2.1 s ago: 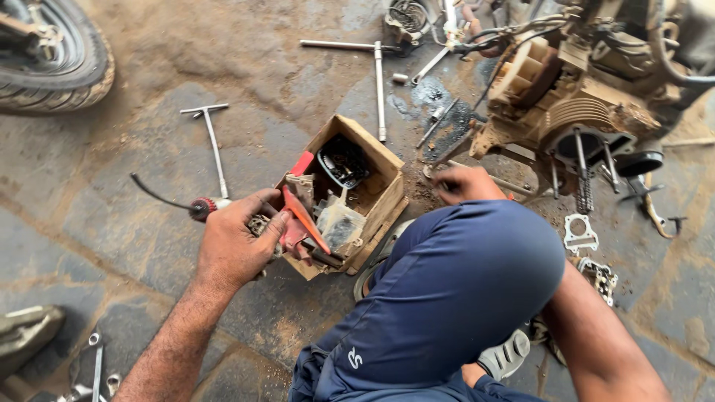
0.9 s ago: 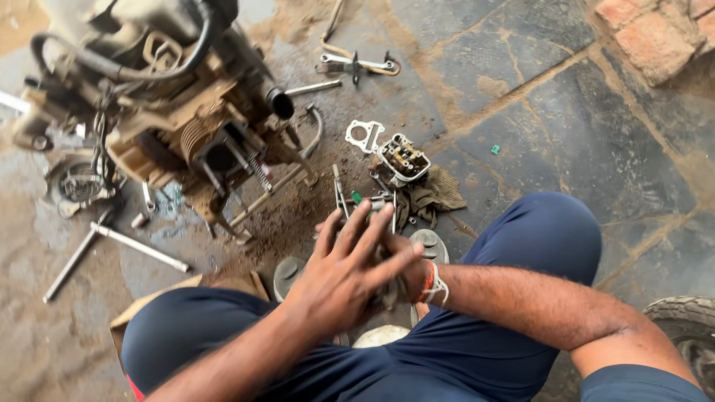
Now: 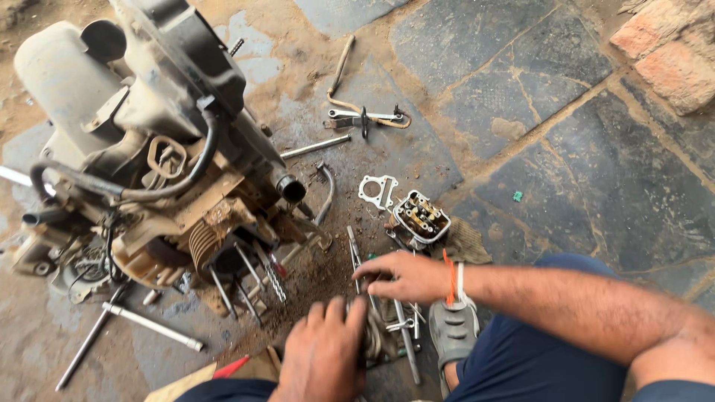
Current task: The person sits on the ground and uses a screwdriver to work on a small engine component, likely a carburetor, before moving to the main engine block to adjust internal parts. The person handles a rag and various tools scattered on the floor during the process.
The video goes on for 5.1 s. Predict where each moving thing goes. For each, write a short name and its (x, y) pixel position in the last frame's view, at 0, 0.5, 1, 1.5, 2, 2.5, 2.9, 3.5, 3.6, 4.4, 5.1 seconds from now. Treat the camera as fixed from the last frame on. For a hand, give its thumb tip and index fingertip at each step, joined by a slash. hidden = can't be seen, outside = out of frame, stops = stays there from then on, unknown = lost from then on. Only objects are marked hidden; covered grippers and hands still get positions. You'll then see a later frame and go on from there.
crumpled beige rag: (374, 335) hidden hidden hidden hidden outside outside outside outside outside outside
bent metal pipe with bracket: (346, 106) (346, 106) (335, 90) (345, 96) (375, 42) hidden outside outside outside outside outside
left hand: (350, 365)/(362, 302) (367, 319)/(371, 297) unknown
right hand: (375, 289)/(361, 277) (365, 138)/(378, 101) (362, 124)/(373, 106) (371, 131)/(377, 123) (393, 59)/(403, 56) (332, 145)/(344, 150) outside outside outside outside/(210, 398) outside

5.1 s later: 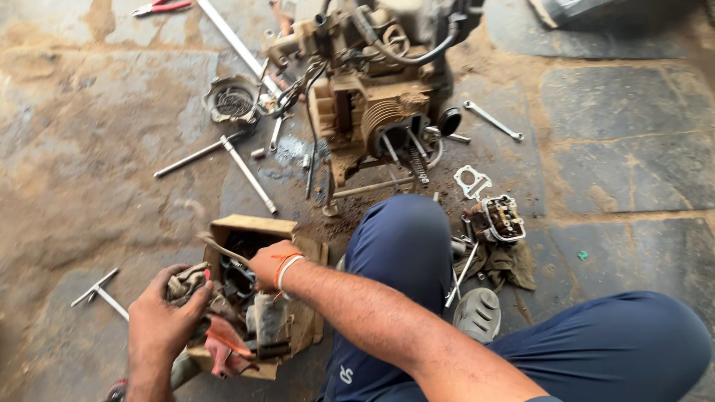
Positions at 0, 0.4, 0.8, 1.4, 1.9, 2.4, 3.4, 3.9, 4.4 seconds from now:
crumpled beige rag: (187, 284) (172, 242) (452, 142) (510, 194) (510, 233) (475, 205) (484, 181) (517, 196) (494, 162)
left hand: (208, 284)/(187, 267) (141, 244)/(130, 204) (410, 276)/(422, 220) (502, 213)/(545, 172) (525, 240)/(535, 211) (479, 175)/(471, 162) (483, 194)/(483, 169) (505, 254)/(507, 216) (480, 192)/(511, 166)
right hand: (254, 290)/(261, 272) (208, 272)/(212, 210) (473, 161)/(471, 134) (514, 189)/(499, 187) (531, 201)/(506, 181) (482, 214)/(486, 183) (492, 206)/(462, 190) (529, 190)/(508, 177) (526, 217)/(499, 193)

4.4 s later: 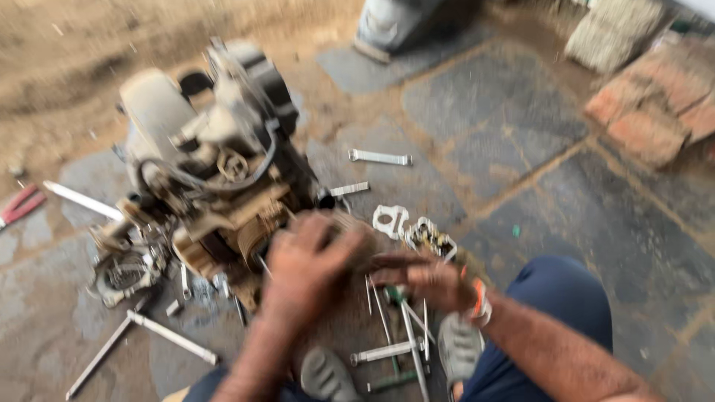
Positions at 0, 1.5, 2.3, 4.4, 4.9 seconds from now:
crumpled beige rag: (352, 240) hidden (395, 282) hidden (405, 303)
thin pale guide rod: (350, 189) (352, 182) (443, 265) outside outside
right hand: (411, 267)/(381, 254) (380, 188)/(379, 189) (478, 275)/(481, 258) unknown

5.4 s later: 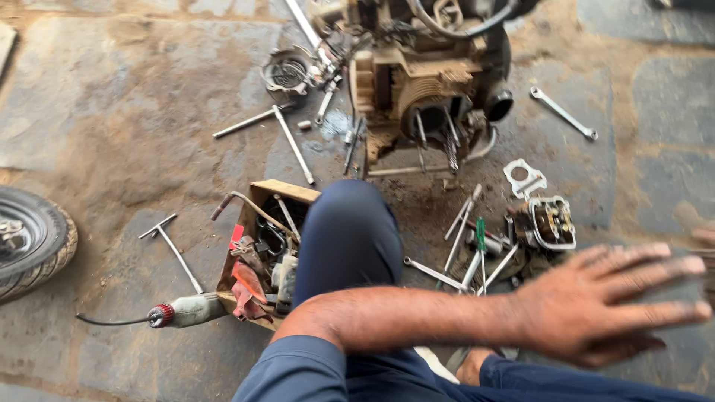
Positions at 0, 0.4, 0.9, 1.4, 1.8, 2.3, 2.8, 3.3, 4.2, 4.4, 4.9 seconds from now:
crumpled beige rag: (615, 235) (655, 256) (533, 262) (464, 265) (427, 267) stops
green-handled screwdriver: (481, 250) (481, 250) (481, 250) (481, 250) (481, 250) (485, 221) outside outside outside outside outside
engine cylinder head: (547, 223) (547, 223) (547, 223) (547, 223) (547, 223) (547, 223) (547, 223) (547, 223) (553, 255) (555, 242) (569, 225)
left hand: (655, 359)/(687, 321) (575, 276)/(631, 275) (398, 250)/(401, 244) (463, 283)/(485, 265) (441, 311)/(454, 286) (434, 300)/(449, 278) (438, 275)/(451, 271) (490, 253)/(512, 243) (536, 261)/(539, 261) (531, 257)/(535, 256) (502, 248)/(534, 218)

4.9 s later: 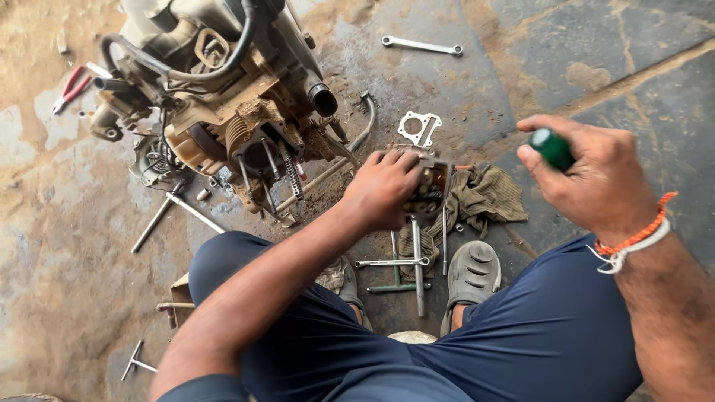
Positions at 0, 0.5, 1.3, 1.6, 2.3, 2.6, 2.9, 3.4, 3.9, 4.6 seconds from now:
green-handled screwdriver: (549, 147) (538, 187) (553, 203) (562, 203) (569, 256) (478, 324) (359, 332) (290, 304) (267, 304) (399, 273)
engine cylinder head: (416, 185) (368, 240) (261, 226) (290, 261) (346, 256) (334, 238) (333, 227) (335, 218) (333, 216) (349, 215)
left hand: (406, 213)/(419, 168) (360, 268)/(355, 214) (264, 256)/(225, 205) (280, 304)/(251, 239) (332, 292)/(319, 225) (332, 258)/(311, 214) (341, 249)/(313, 210) (349, 241)/(325, 203) (348, 235)/(326, 203) (364, 218)/(336, 211)
right hand: (524, 151)/(526, 125) (520, 175)/(521, 150) (518, 193)/(523, 160) (516, 192)/(522, 160) (537, 218)/(540, 187) (503, 284)/(528, 258) (459, 316)/(465, 307) (416, 292)/(412, 287) (408, 291)/(404, 286) (415, 248)/(423, 232)

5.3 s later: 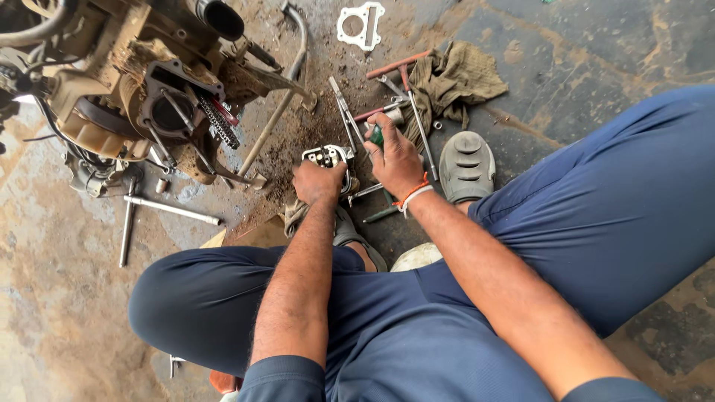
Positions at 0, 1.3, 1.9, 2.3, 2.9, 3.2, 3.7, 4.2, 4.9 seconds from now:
green-handled screwdriver: (374, 137) (364, 140) (381, 184) (373, 188) (372, 190) (369, 190) (369, 186) stops
right hand: (367, 141)/(373, 117) (358, 142)/(365, 125) (393, 198)/(384, 185) (381, 203)/(379, 194) (385, 208)/(372, 190) (383, 210)/(369, 191) (378, 208)/(368, 189) (358, 197)/(361, 177) (365, 201)/(360, 178)

